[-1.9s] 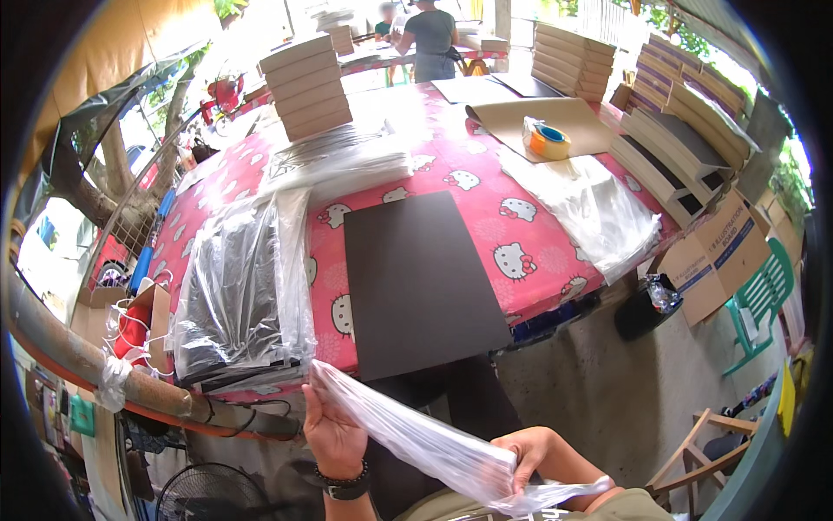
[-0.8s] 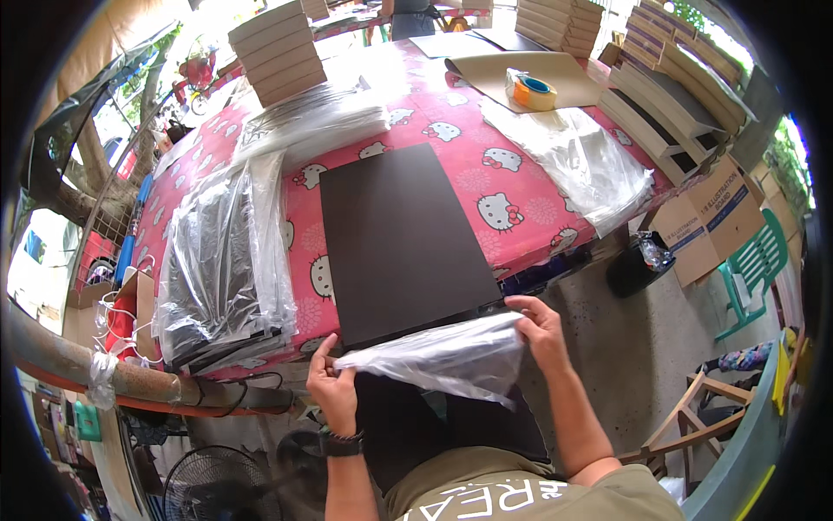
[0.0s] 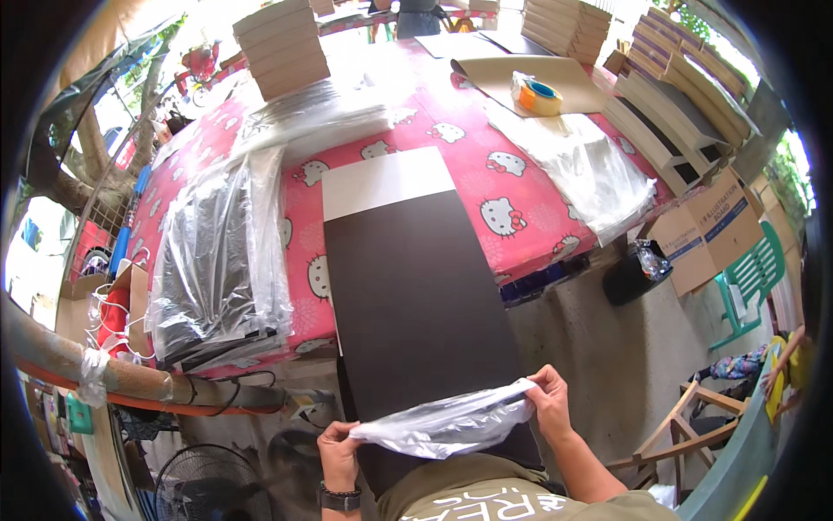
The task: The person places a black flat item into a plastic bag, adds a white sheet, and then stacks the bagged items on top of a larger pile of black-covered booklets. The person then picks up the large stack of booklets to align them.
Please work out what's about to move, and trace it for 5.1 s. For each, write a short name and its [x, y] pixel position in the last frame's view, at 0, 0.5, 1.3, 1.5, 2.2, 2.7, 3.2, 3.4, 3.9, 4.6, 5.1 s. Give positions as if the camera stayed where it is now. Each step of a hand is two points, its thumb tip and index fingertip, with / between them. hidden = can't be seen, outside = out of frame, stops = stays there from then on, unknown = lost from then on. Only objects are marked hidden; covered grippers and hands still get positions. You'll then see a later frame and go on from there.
black and white board: [419, 313] [414, 316] [354, 146] [359, 139] [411, 358] [418, 357] [414, 352] [417, 348] [405, 342] [419, 337] [317, 251]
clear plastic bag: [445, 421] [450, 414] [356, 93] [359, 79] [389, 272] [398, 275] [408, 326] [415, 326] [403, 326] [417, 327] [317, 241]
left hand: [363, 432]/[358, 428] [353, 421]/[345, 393] [249, 192]/[252, 176] [238, 175]/[258, 161] [345, 381]/[329, 341] [338, 340]/[330, 338] [355, 418]/[338, 411] [402, 427]/[364, 374] [337, 429]/[345, 415] [378, 434]/[375, 420] [262, 384]/[258, 360]
right hand: [526, 386]/[529, 382] [531, 363]/[524, 350] [463, 114]/[457, 103] [468, 107]/[460, 107] [494, 311]/[485, 300] [486, 323]/[495, 317] [516, 382]/[532, 381] [505, 369]/[523, 376] [529, 384]/[527, 371] [517, 388]/[511, 371] [455, 334]/[446, 332]

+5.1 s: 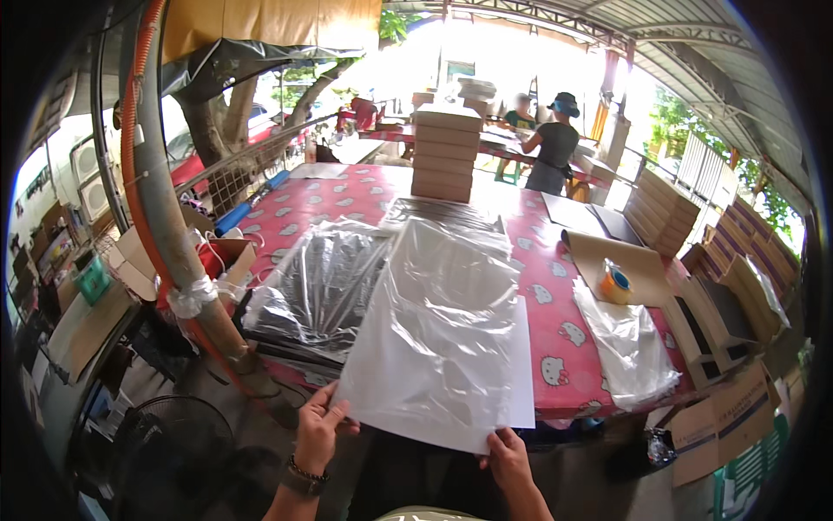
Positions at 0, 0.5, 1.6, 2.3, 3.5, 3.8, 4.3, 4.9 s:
black and white board: [436, 339] [335, 297] stops
clear plastic bag: [436, 332] [336, 295] [334, 288] stops
clear plastic bag: hidden hidden hidden hidden [538, 475] [500, 466] [507, 452] [508, 459]
left hand: [344, 401]/[347, 384] [280, 364]/[255, 347] [315, 373]/[309, 365] [427, 410]/[433, 401] [477, 480]/[485, 460] [469, 435]/[468, 432] [453, 414]/[460, 425] [471, 467]/[473, 416]
right hand: [489, 433]/[481, 431] [381, 357]/[381, 367] [378, 436]/[379, 430] [614, 391]/[619, 389] [473, 460]/[472, 456] [469, 442]/[475, 431] [476, 424]/[478, 428] [465, 436]/[464, 436]

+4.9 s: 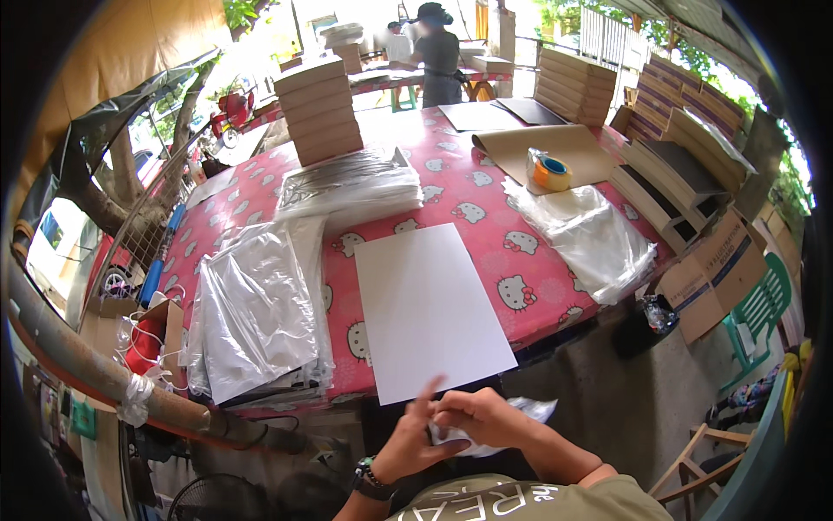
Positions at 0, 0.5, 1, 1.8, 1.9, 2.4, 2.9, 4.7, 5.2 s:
black and white board: [431, 310] [431, 310] [431, 310] [430, 329] [432, 332] [428, 264] [393, 215] [402, 200] [444, 389]
clear plastic bag: [501, 423] [482, 394] [458, 414] [455, 419] [454, 410] [433, 286] [401, 200] [402, 193] [440, 358]
left hand: [466, 444]/[446, 387] [387, 410]/[399, 407] [355, 420]/[362, 401] [370, 431]/[367, 426] [368, 424]/[366, 416] [308, 301]/[290, 269] [261, 235]/[267, 224] [318, 248]/[338, 235] [377, 423]/[382, 413]
right hand: [443, 418]/[443, 417] [567, 368]/[530, 362] [542, 395]/[530, 394] [515, 388]/[517, 388] [519, 380]/[519, 376] [541, 252]/[526, 226] [502, 177]/[496, 175] [486, 199]/[490, 212] [511, 379]/[515, 359]

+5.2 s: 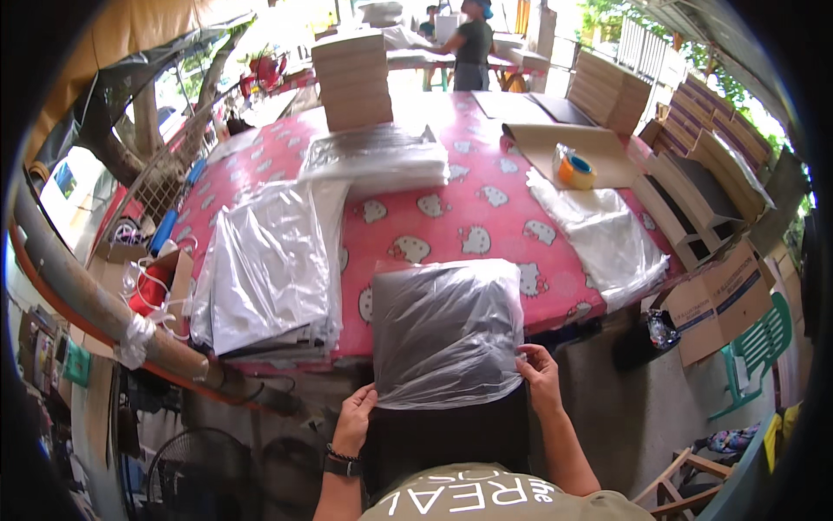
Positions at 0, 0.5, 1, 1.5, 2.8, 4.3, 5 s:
black and white board: [446, 365] [433, 369] [437, 381] [449, 385] [330, 265] [282, 289] [296, 281]
clear plastic bag: [446, 332] [430, 344] [437, 373] [451, 383] [329, 263] [282, 289] [296, 281]
stack of bagged boards: [271, 280] [271, 280] [271, 280] [271, 280] [271, 280] [283, 289] [298, 281]
left hand: [375, 391]/[381, 382] [379, 406]/[366, 413] [366, 459]/[370, 453] [351, 486]/[354, 483] [292, 384]/[283, 365] [219, 269]/[226, 292] [247, 240]/[222, 249]
right hand: [514, 362]/[519, 344] [506, 390]/[513, 384] [538, 440]/[533, 432] [521, 475]/[518, 472] [431, 318]/[425, 310] [328, 243]/[346, 254] [343, 250]/[357, 256]

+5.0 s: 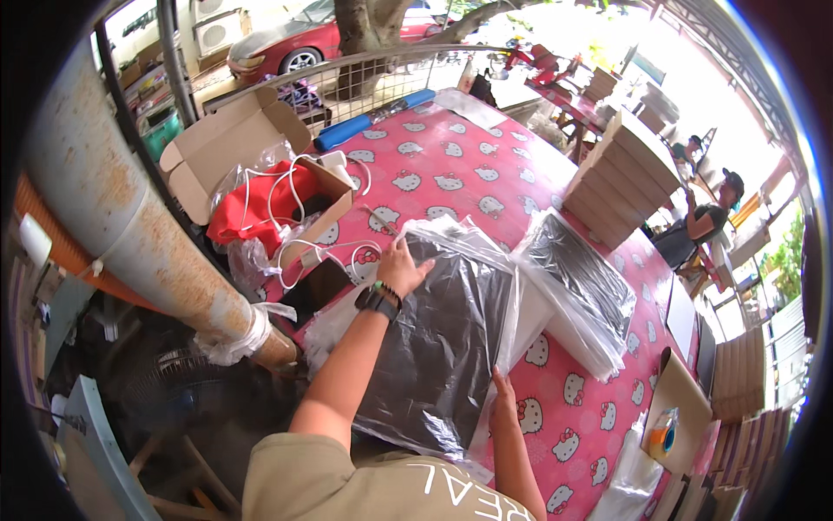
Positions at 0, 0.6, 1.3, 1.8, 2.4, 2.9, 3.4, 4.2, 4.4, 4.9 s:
black and white board: [436, 345] [440, 340] [442, 333] [574, 385] [547, 429] [594, 412] [574, 438] [630, 504] [619, 510] hidden
clear plastic bag: [436, 345] [440, 340] [442, 333] [574, 385] [547, 429] [594, 412] [574, 438] hidden hidden hidden
stack of bagged boards: [436, 343] [444, 333] [451, 321] [584, 367] [549, 416] [598, 397] [587, 413] [640, 467] [637, 469] [636, 461]
left hand: [429, 261]/[398, 238] [429, 232]/[421, 252] [443, 250]/[429, 238] [521, 418]/[517, 324] [521, 447]/[512, 371] [560, 431]/[544, 365] [446, 399]/[448, 368] [574, 502]/[577, 464] [578, 499]/[577, 490] [577, 496]/[581, 464]
right hand: [495, 369]/[495, 367] [494, 369]/[490, 366] [508, 360]/[495, 357] [634, 395]/[624, 378] [629, 383]/[620, 368] [655, 396]/[649, 389] [688, 474]/[701, 400] [679, 488]/[680, 465] [681, 485]/[676, 469] [673, 498]/[675, 481]

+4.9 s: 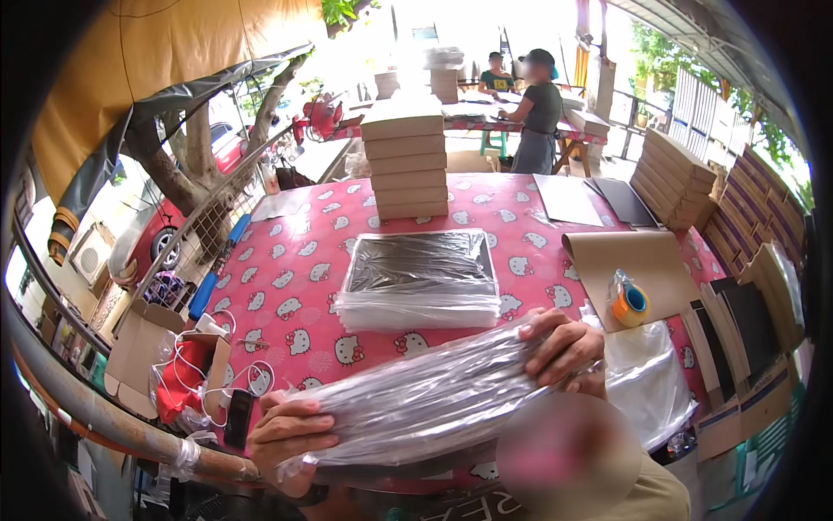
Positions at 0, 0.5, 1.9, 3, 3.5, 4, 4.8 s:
black and white board: hidden hidden [452, 436] hidden [458, 442] [454, 448] [438, 455]
stack of bagged boards: [423, 404] [418, 404] [453, 390] [439, 423] [437, 396] [437, 393] [424, 395]
left hand: [321, 462]/[330, 435] [310, 457]/[316, 426] [405, 436]/[334, 329] [345, 467]/[330, 448] [361, 438]/[346, 423] [364, 454]/[348, 430] [345, 454]/[330, 437]
right hand: [572, 396]/[546, 381] [563, 390]/[536, 376] [577, 202]/[563, 154] [606, 370]/[578, 317] [574, 371]/[565, 322] [565, 361]/[559, 320] [522, 402]/[508, 387]

